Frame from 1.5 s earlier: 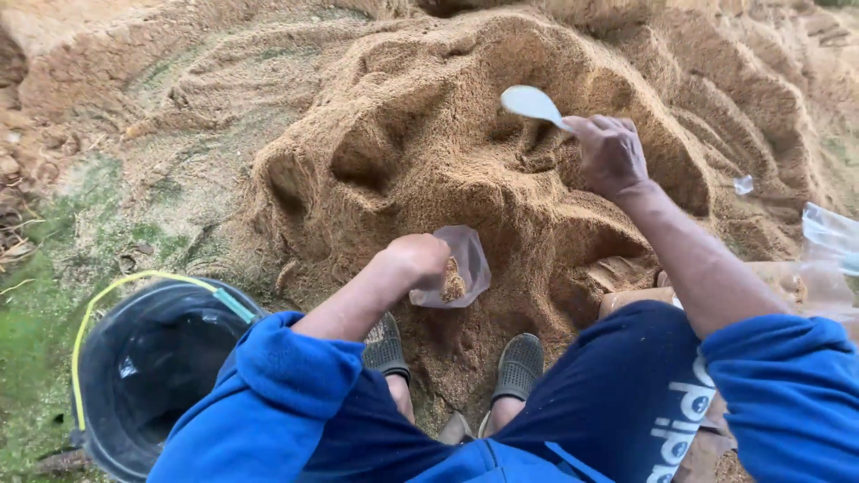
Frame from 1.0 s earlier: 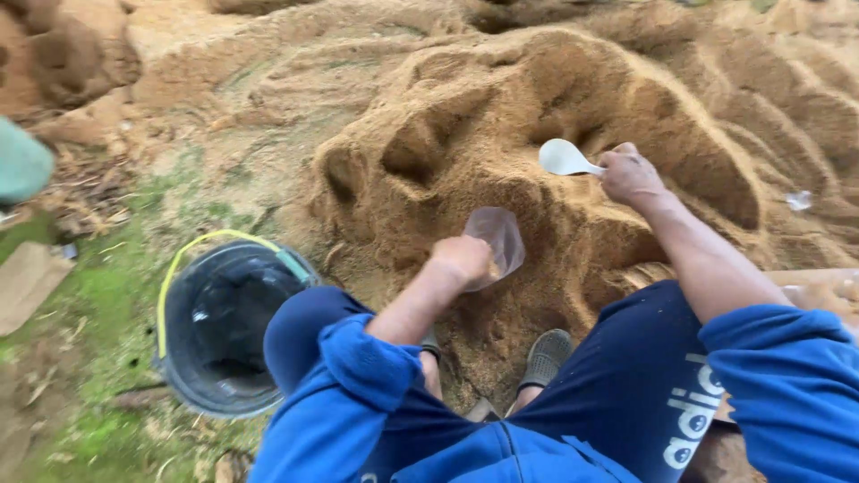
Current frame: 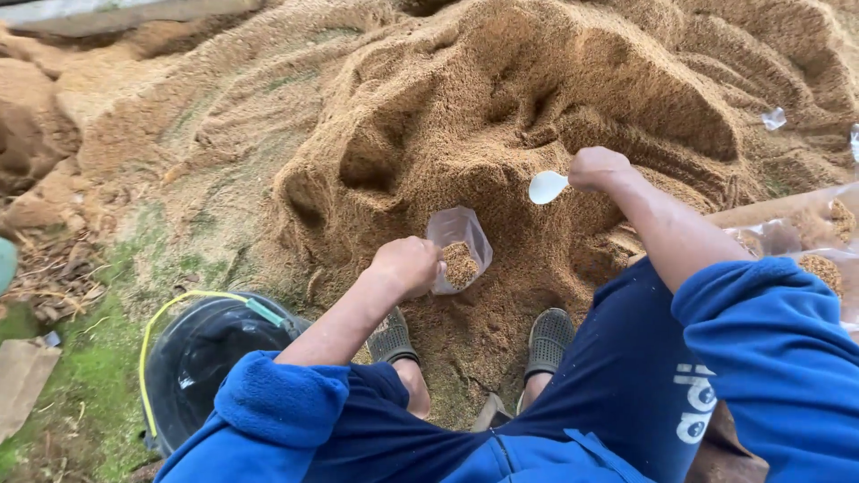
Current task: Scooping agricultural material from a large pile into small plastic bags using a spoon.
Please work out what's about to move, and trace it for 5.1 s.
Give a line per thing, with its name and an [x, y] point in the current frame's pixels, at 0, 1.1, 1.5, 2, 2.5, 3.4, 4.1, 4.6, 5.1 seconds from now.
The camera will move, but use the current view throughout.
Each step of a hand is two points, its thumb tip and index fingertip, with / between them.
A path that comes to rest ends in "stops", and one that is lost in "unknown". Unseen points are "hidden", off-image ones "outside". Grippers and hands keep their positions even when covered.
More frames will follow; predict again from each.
white plastic spoon: [549, 186] [529, 185] [514, 185] [491, 191] [569, 196] [515, 181] [469, 212] [552, 233] [523, 255]
left hand: [439, 268]/[429, 269] [433, 256]/[429, 262] [433, 250]/[430, 252] [436, 249]/[431, 253] [427, 255]/[426, 259] [432, 248]/[429, 252] [430, 248]/[430, 252] [411, 239]/[410, 247] [430, 245]/[428, 253]
right hand: [577, 180]/[579, 180] [565, 197]/[559, 188] [563, 195]/[552, 185] [549, 186]/[543, 188] [588, 208]/[580, 209] [555, 191]/[545, 184] [520, 218]/[515, 220] [584, 225]/[585, 230] [536, 265]/[534, 264]

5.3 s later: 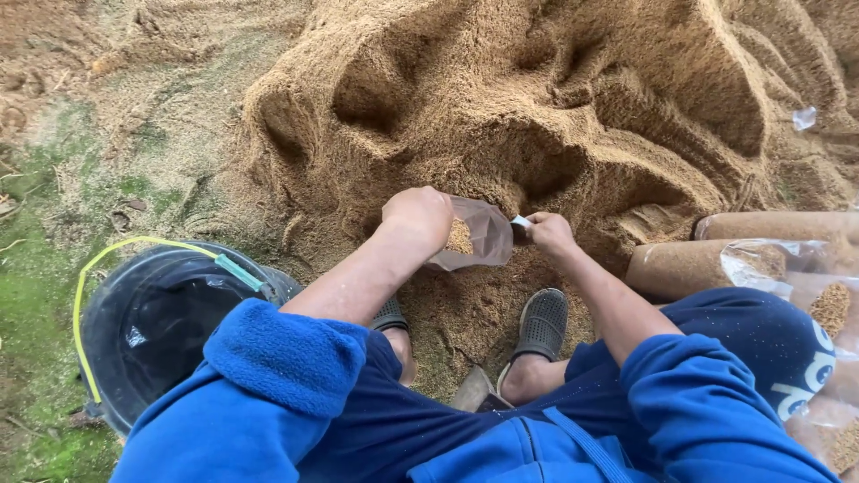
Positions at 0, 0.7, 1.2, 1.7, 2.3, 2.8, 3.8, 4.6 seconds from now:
white plastic spoon: [519, 221] [525, 154] [476, 190] [472, 156] [475, 162] [463, 162] [454, 176] [534, 180]
small clear plastic bag: [471, 236] [457, 229] [450, 232] [449, 230] [458, 244] [459, 233] stops
left hand: [429, 217]/[426, 228] [428, 206]/[431, 213] [425, 201]/[428, 204] [427, 206]/[430, 210] [420, 230]/[427, 232] [424, 225]/[423, 228] [445, 246]/[443, 255] [440, 233]/[409, 231]
right hand: [524, 230]/[520, 225] [577, 177]/[564, 167] [535, 216]/[528, 211] [491, 206]/[494, 210] [491, 215]/[491, 218] [486, 212]/[488, 213] [490, 215]/[489, 214] [558, 195]/[556, 202]

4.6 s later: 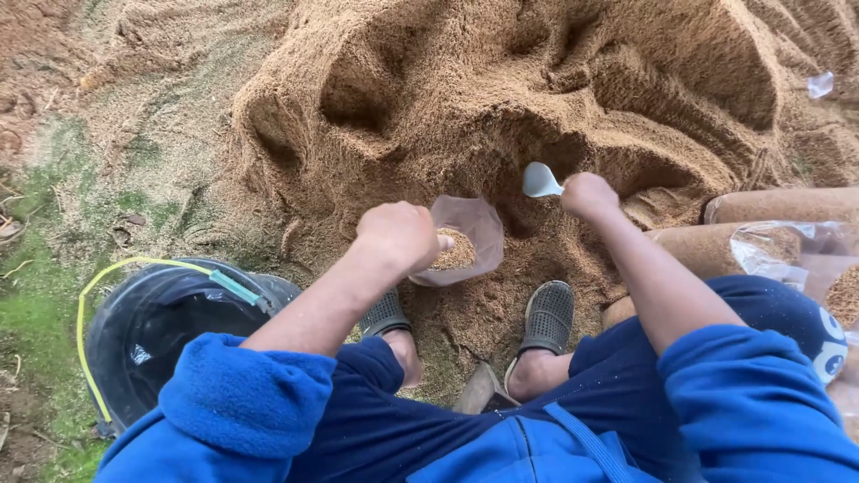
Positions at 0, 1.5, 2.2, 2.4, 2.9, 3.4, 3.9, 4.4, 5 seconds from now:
white plastic spoon: [542, 181] [494, 204] [576, 192] [535, 210] [516, 193] [527, 170] [472, 206] [571, 188] [501, 186]
small clear plastic bag: [460, 241] [445, 262] [455, 253] [458, 252] [460, 250] [450, 254] [450, 253] [452, 250] [453, 246]
left hand: [441, 244]/[410, 242] [409, 234]/[408, 235] [412, 239]/[413, 239] [413, 238]/[415, 242] [419, 238]/[415, 244] [420, 227]/[412, 238] [425, 229]/[418, 232] [416, 237]/[415, 235] [416, 233]/[414, 236]
right hand: [567, 196]/[565, 203] [552, 228]/[540, 222] [600, 203]/[596, 203] [556, 216]/[548, 216] [544, 218]/[540, 210] [576, 192]/[568, 181] [536, 231]/[521, 223] [597, 201]/[596, 202] [526, 212]/[522, 202]

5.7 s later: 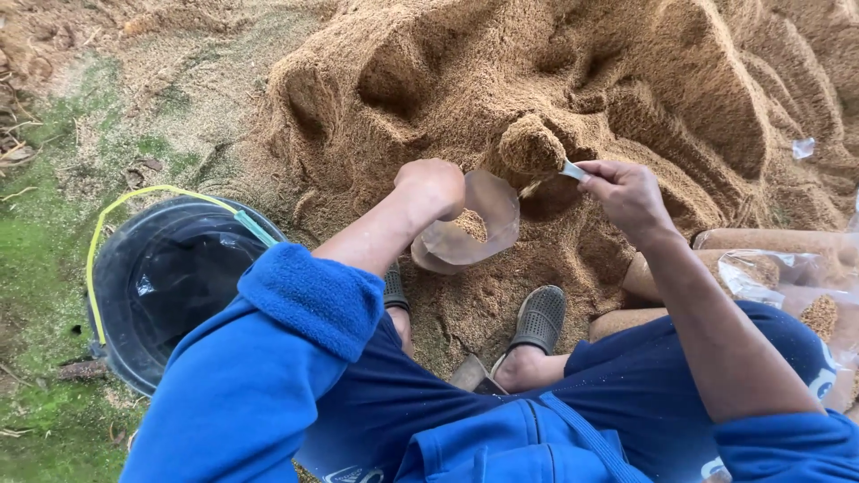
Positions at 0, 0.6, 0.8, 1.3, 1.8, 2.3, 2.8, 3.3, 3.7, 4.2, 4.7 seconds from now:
white plastic spoon: [542, 153] [561, 146] [601, 183] [529, 210] [533, 170] [527, 177] [575, 169] [521, 193] [513, 177] [551, 150] [536, 150]
small clear plastic bag: [470, 224] [472, 222] [473, 221] [482, 219] [473, 226] [473, 226] [479, 224] stops
right hand: [584, 185]/[575, 166] [601, 172]/[596, 166] [622, 200]/[620, 200] [534, 219]/[533, 209] [570, 196]/[564, 182] [569, 207]/[559, 197] [607, 194]/[602, 188] [528, 204]/[526, 195] [539, 203]/[535, 191] [592, 180]/[585, 164] [582, 184]/[572, 177]

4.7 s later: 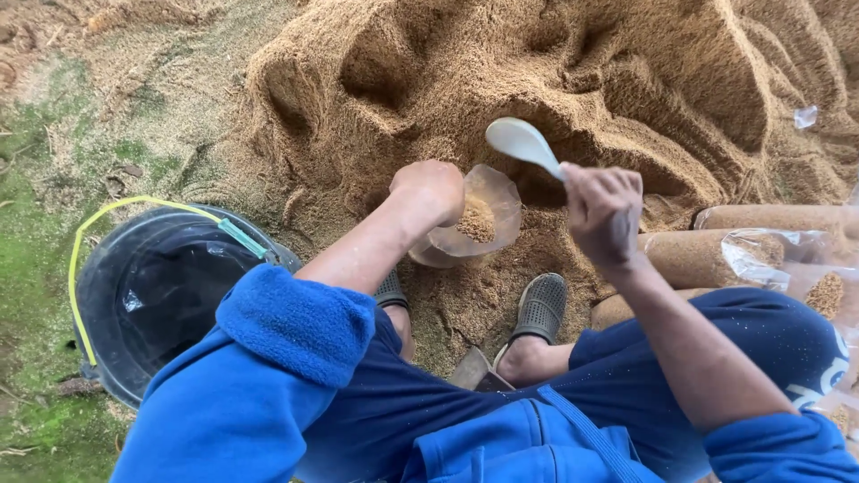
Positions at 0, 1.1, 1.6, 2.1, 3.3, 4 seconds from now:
white plastic spoon: [523, 144] [488, 169] [534, 141] [532, 146] [522, 151] [527, 143]
right hand: [572, 177]/[561, 170] [515, 190]/[511, 179] [578, 172]/[570, 153] [583, 178]/[573, 168] [561, 176]/[554, 160] [580, 175]/[572, 171]

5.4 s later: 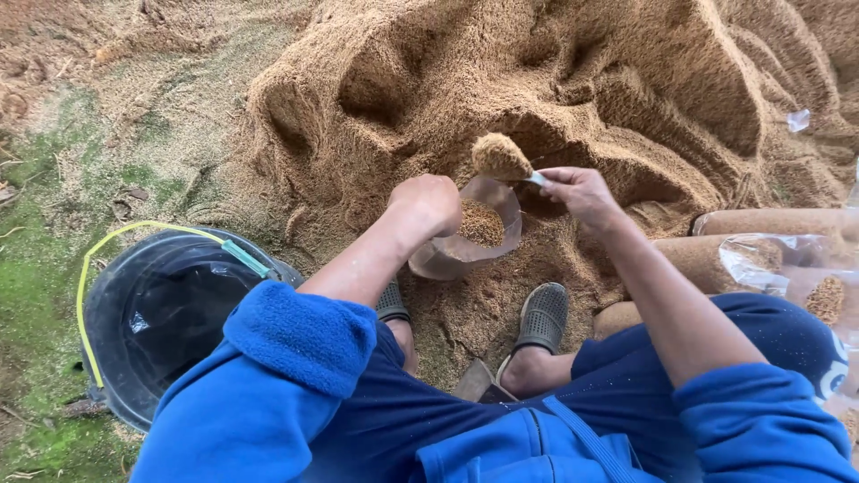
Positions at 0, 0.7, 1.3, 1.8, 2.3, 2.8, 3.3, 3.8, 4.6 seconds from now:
white plastic spoon: [511, 164] [529, 155] [532, 172] [487, 180] [529, 160] [519, 162] [479, 188] [531, 171] [502, 178]
left hand: [444, 211]/[438, 215] [444, 204]/[438, 225] [448, 214]/[434, 222] [447, 210]/[436, 216] [442, 203]/[436, 218] [443, 202]/[435, 224] [431, 215]/[423, 222] [426, 218]/[418, 221] [440, 208]/[426, 215]
right hand: [544, 186]/[538, 173] [582, 187]/[572, 178] [545, 191]/[540, 182] [513, 204]/[508, 193] [575, 190]/[563, 171] [551, 206]/[553, 199] [509, 208]/[507, 223] [556, 192]/[553, 196] [532, 202]/[527, 198]

